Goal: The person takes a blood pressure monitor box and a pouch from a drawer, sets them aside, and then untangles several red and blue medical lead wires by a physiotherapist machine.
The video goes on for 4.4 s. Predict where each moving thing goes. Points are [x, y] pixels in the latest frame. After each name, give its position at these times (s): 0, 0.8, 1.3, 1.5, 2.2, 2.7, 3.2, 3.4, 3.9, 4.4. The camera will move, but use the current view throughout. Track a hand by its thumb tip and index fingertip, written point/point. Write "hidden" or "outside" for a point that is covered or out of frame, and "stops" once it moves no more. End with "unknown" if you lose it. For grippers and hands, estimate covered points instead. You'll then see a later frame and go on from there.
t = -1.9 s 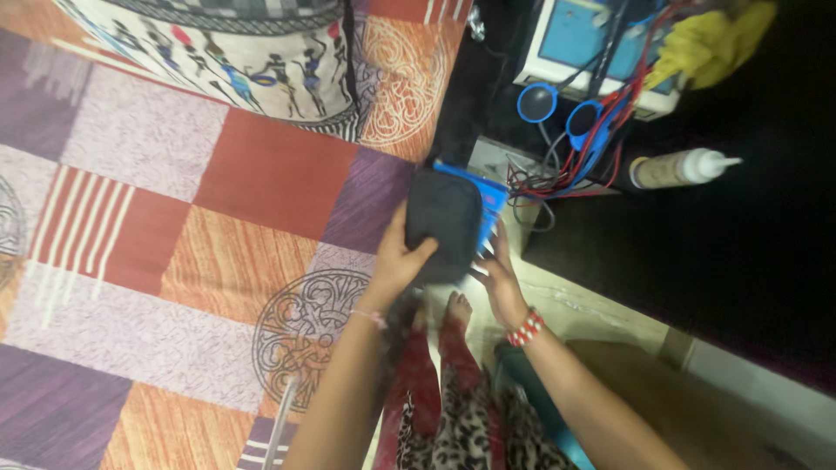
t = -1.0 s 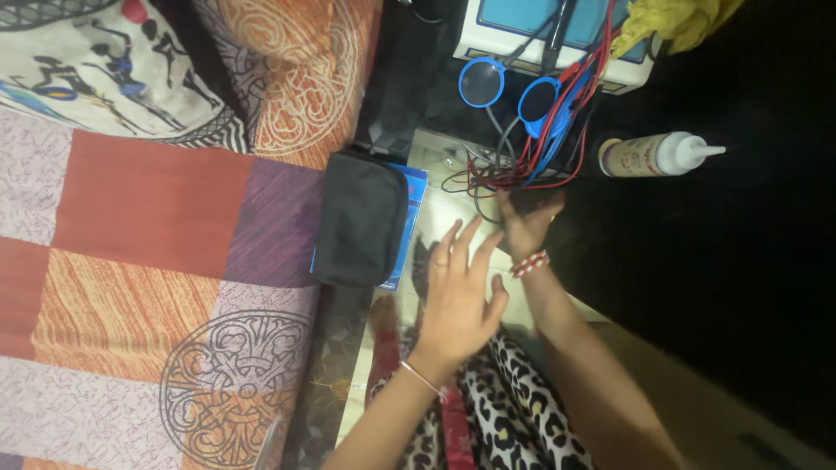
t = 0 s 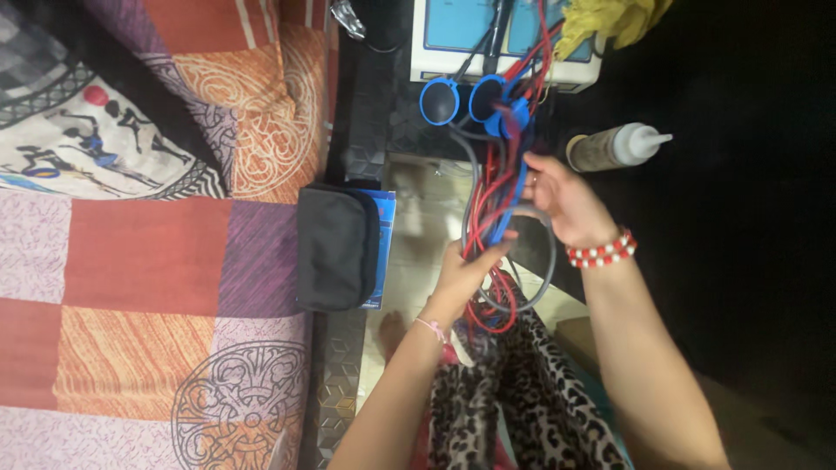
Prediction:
bundle of red and blue lead wires: [496, 209] [542, 67] [507, 83] [513, 124] stops
dark wooden drawer: [451, 167] [451, 167] [451, 167] [451, 167] [493, 189] [487, 252] [475, 295] [472, 315] [471, 316] [466, 313]
black and green box: hidden hidden hidden hidden hidden [472, 262] [472, 262] [472, 262] [474, 257] [459, 276]
left hand: [510, 246]/[510, 233] [527, 39]/outside [494, 157]/[487, 136] [490, 231]/[477, 205] [455, 245]/[455, 200] [447, 274]/[453, 236] [443, 316]/[450, 279] [446, 320]/[450, 301] [437, 312]/[445, 305] [437, 311]/[440, 306]

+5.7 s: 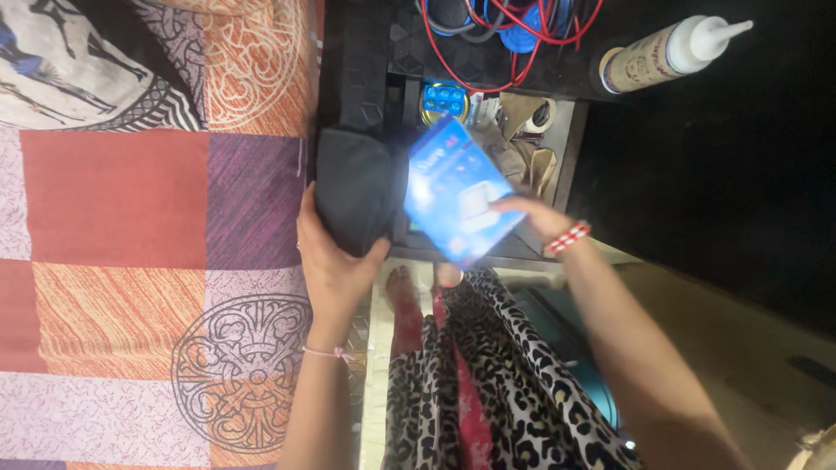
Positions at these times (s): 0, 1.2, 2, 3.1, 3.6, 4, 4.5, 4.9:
black zip pouch: [354, 189] [377, 202] [425, 212] [441, 227] [446, 225] [447, 228] stops
blue AccuSure monitor box: [462, 192] [463, 212] [479, 208] [514, 137] [513, 136] [518, 140] [511, 131] [515, 129]
left hand: [380, 239]/[309, 185] [391, 245]/[339, 196] [439, 250]/[394, 208] [445, 253]/[410, 221] [447, 249]/[415, 219] [451, 255]/[416, 223] stops
right hand: [496, 205]/[480, 191] [480, 218]/[483, 167] [506, 212]/[499, 201] [508, 173]/[500, 178] [503, 203]/[514, 182] [519, 175]/[515, 169] [513, 169]/[524, 162] [524, 148]/[550, 118]

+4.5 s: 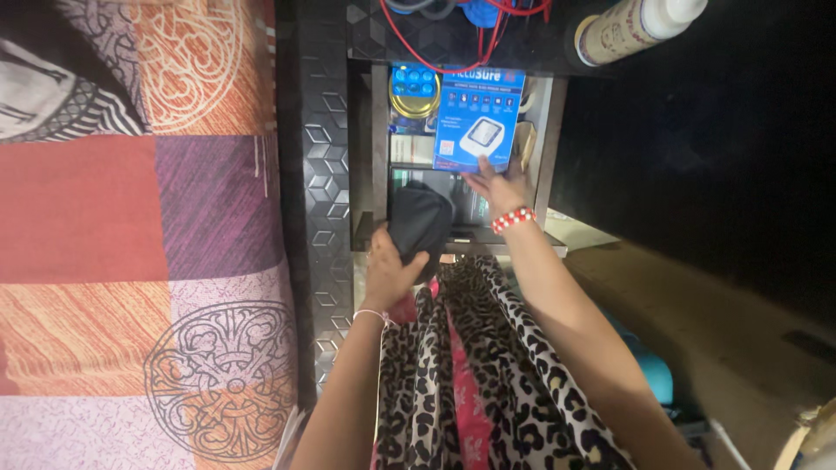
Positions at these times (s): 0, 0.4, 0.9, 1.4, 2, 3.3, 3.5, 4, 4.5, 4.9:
black zip pouch: [421, 225] [425, 224] [462, 206] [468, 195] [468, 195] hidden hidden hidden hidden hidden
dark wooden drawer: [462, 245] [462, 245] [462, 245] [465, 238] [467, 131] [429, 96] stops
white nozzle bottle: [640, 25] [640, 25] [640, 25] [640, 25] [640, 25] [640, 25] [640, 25] [623, 22] [587, 21] [562, 51]
left hand: [425, 254]/[386, 221] [428, 254]/[389, 220] [439, 230]/[444, 187] [415, 248]/[424, 227] [428, 165]/[423, 148] [384, 196]/[378, 187] [364, 238]/[373, 228] [370, 226]/[373, 201] [387, 246]/[389, 223] [371, 266]/[374, 243]
right hand: [482, 159]/[493, 151] [492, 137]/[516, 105] [497, 143]/[523, 98] [503, 249]/[483, 222] [515, 149]/[518, 141] [555, 114]/[598, 88] [570, 105]/[637, 77] [621, 33]/outside [595, 27]/outside outside

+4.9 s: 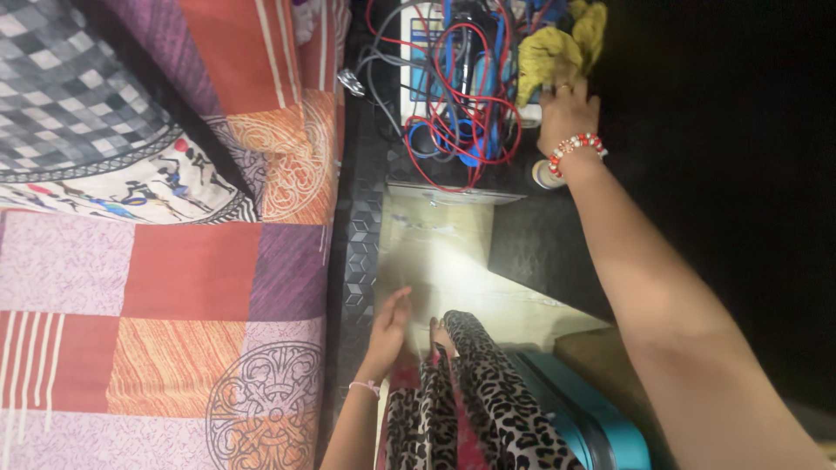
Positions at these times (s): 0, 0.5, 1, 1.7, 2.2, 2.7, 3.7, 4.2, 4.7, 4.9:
yellow cloth: [559, 55] [531, 63] [296, 406] outside outside outside hidden outside [122, 442] [161, 380]
left hand: [405, 308]/[409, 291] [408, 302]/[387, 272] [322, 378]/[328, 327] outside outside outside outside outside [91, 435]/[87, 402] [116, 389]/[64, 374]
right hand: [549, 136]/[550, 94] [498, 186]/[487, 155] [389, 464]/[374, 378] outside outside outside outside outside [185, 398]/[194, 359] [226, 340]/[231, 311]

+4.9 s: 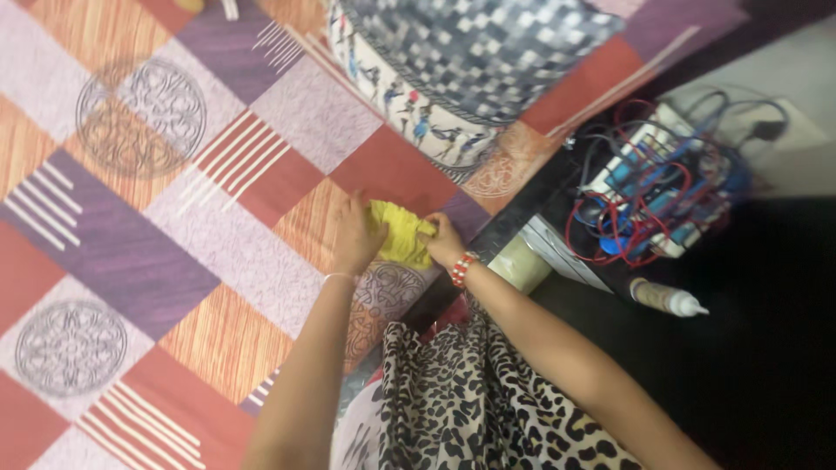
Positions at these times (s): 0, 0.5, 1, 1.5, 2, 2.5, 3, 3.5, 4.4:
yellow cloth: [398, 235] [401, 216] [398, 227] [398, 228] [377, 254] stops
silver foil pill strip: [570, 141] [570, 141] [569, 153] [568, 165] [508, 223] [486, 405] outside outside [225, 405]
left hand: [383, 223]/[363, 191] [405, 241]/[402, 212] [406, 244]/[401, 222] [409, 251]/[402, 227] [499, 234]/[500, 217] [460, 389]/[463, 380] outside outside [234, 398]/[237, 394]
right hand: [417, 235]/[427, 218] [437, 242]/[420, 229] [561, 175]/[569, 142] [559, 176]/[558, 164] [523, 244]/[521, 225] [501, 380]/[503, 373] outside/[539, 457] [520, 428]/[495, 398] [253, 400]/[231, 379]

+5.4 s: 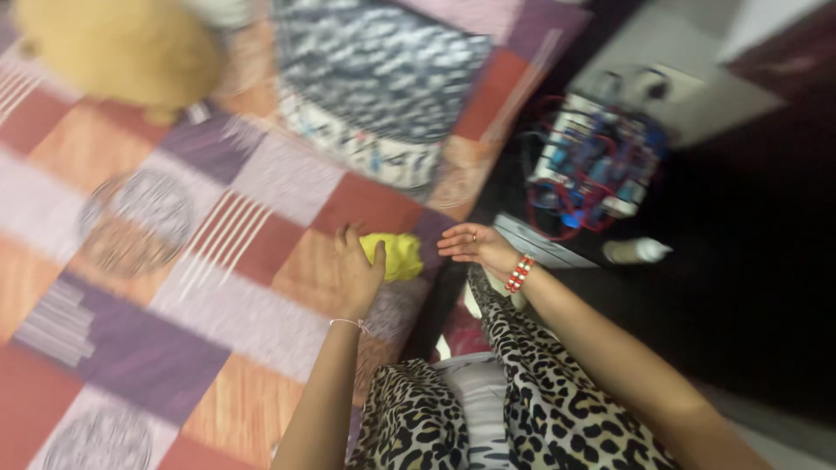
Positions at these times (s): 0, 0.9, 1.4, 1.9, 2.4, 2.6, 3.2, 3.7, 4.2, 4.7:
bundle of red and blue lead wires: [588, 170] [591, 174] [593, 171] [558, 190] [578, 206] [592, 214] [588, 250] [581, 231] [577, 215] [588, 199]
yellow cloth: [389, 256] [400, 227] stops
black ultrasound probe with silver head: hidden hidden hidden [545, 201] [539, 223] [555, 227] [500, 198] [480, 148] [562, 180] [530, 197]
left hand: [382, 245]/[362, 222] [521, 171]/[509, 146] [511, 184]/[497, 161] [522, 197]/[510, 172] [540, 224]/[526, 218] [559, 227]/[550, 212] [522, 211]/[509, 199] [502, 170]/[487, 160] [586, 202]/[575, 179] [553, 214]/[539, 192]
right hand: [458, 245]/[448, 236] [580, 195]/[585, 185] [572, 177]/[574, 179] [557, 222]/[561, 201] [568, 251]/[570, 226] [566, 269]/[571, 247] [608, 315]/[605, 317] [589, 297]/[585, 280] [570, 225]/[573, 218] [596, 184]/[598, 186]

